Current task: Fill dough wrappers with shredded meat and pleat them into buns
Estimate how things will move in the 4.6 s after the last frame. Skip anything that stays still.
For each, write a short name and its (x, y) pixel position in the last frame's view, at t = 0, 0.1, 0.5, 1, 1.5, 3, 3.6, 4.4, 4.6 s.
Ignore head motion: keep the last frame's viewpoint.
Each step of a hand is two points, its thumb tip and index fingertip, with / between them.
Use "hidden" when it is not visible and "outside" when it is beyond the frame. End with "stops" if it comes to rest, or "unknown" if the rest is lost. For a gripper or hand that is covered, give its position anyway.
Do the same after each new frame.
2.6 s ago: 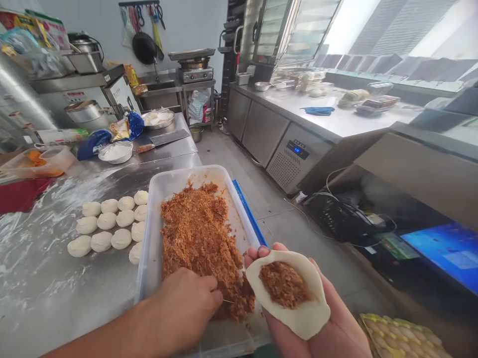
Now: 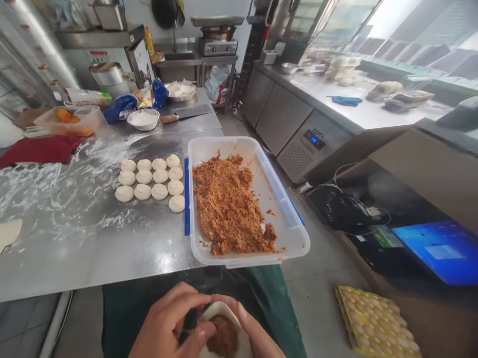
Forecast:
metal filling spatula: hidden (186, 330) (196, 344) (215, 347) (213, 346) (225, 339) (215, 321) (223, 328) (228, 337)
round dough wrapper / bun: (224, 334) (216, 334) (215, 325) (218, 319) (219, 317) (218, 309) (221, 305) stops
left hand: (207, 316)/(212, 314) (203, 310)/(211, 313) (198, 309)/(212, 295) (195, 312)/(215, 299) (194, 316)/(215, 305) (199, 308)/(216, 298) (198, 296)/(210, 286) (197, 304)/(217, 291) (199, 306)/(219, 289)

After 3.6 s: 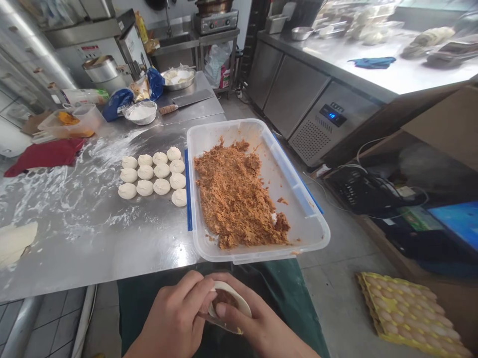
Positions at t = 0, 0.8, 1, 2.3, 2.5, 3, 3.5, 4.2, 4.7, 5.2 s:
metal filling spatula: (223, 322) (232, 330) (237, 339) (231, 331) (230, 333) (231, 338) (230, 331) (220, 342) (216, 341) hidden
round dough wrapper / bun: (228, 305) (226, 303) (227, 302) (222, 296) (224, 298) (224, 303) stops
left hand: (204, 295)/(217, 284) (203, 303)/(224, 290) (205, 305)/(226, 287) (203, 301)/(221, 288) (204, 298)/(222, 284) (205, 302)/(223, 289) (202, 298)/(222, 280) (202, 302)/(218, 287) (201, 303)/(220, 286) (198, 308)/(217, 294)
right hand: (218, 303)/(206, 286) (214, 303)/(212, 307) (215, 301)/(213, 303) (215, 296)/(209, 304) (229, 266)/(213, 291) (223, 264)/(209, 289) (223, 262)/(210, 291) (218, 264)/(203, 294) (219, 260)/(204, 290) (217, 262)/(204, 294)

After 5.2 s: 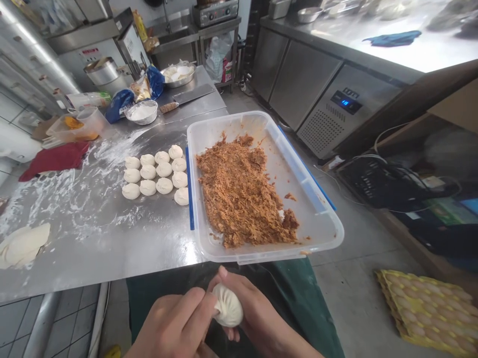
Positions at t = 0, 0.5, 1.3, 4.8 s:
round dough wrapper / bun: (227, 305) (226, 302) (223, 307) (167, 203)
round dough wrapper / bun: (28, 243) (28, 243) (28, 243) (211, 331)
left hand: (199, 311)/(219, 297) (195, 320)/(222, 299) (199, 318)/(217, 304) (201, 308)/(200, 282)
right hand: (219, 263)/(208, 296) (221, 261)/(207, 297) (219, 263)/(206, 302) (231, 310)/(193, 285)

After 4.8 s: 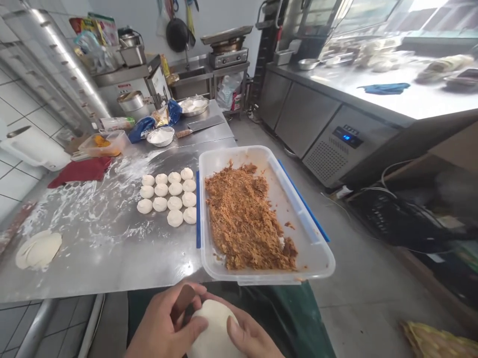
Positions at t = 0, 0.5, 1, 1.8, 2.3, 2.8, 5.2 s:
metal filling spatula: (181, 301) (186, 257) (258, 216) (266, 243) (272, 251) hidden hidden
round dough wrapper / bun: (214, 331) (317, 304) (433, 274) (379, 232) (395, 234) (389, 235) (353, 237)
left hand: (203, 321)/(203, 298) (200, 267)/(198, 239) (243, 217)/(249, 218) (254, 243)/(257, 249) (268, 242)/(276, 254) unknown

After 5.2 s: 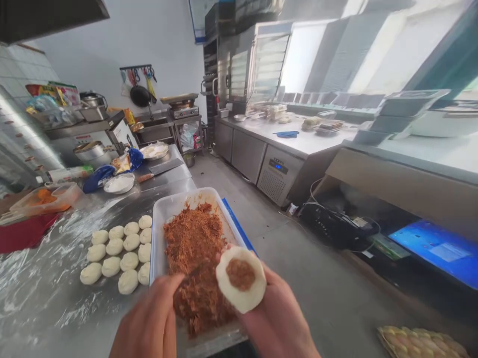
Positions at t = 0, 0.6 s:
round dough wrapper / bun: (240, 278) (253, 264)
right hand: (243, 257)/(236, 244) (259, 245)/(245, 236)

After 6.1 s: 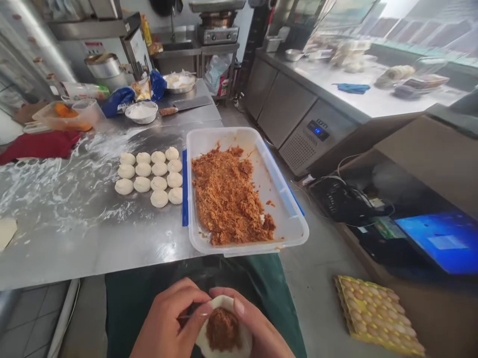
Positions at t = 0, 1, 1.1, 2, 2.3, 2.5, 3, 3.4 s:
metal filling spatula: (193, 316) (224, 335) (226, 338) (217, 311) (223, 325) (225, 323) (228, 320) (221, 311)
round dough wrapper / bun: (223, 330) (225, 311) (225, 306) (224, 298) (224, 296) (224, 302) (220, 301) (223, 297)
left hand: (210, 304)/(214, 308) (201, 301)/(221, 298) (199, 303)/(222, 294) (203, 287)/(216, 276) (200, 292)/(219, 282) (200, 296)/(218, 289) (203, 297)/(221, 285) (201, 287)/(215, 280)
right hand: (233, 301)/(213, 295) (213, 297)/(210, 303) (212, 299)/(214, 306) (216, 293)/(209, 285) (214, 285)/(211, 287) (214, 288)/(211, 293) (212, 296)/(214, 301) (213, 300)/(208, 282)

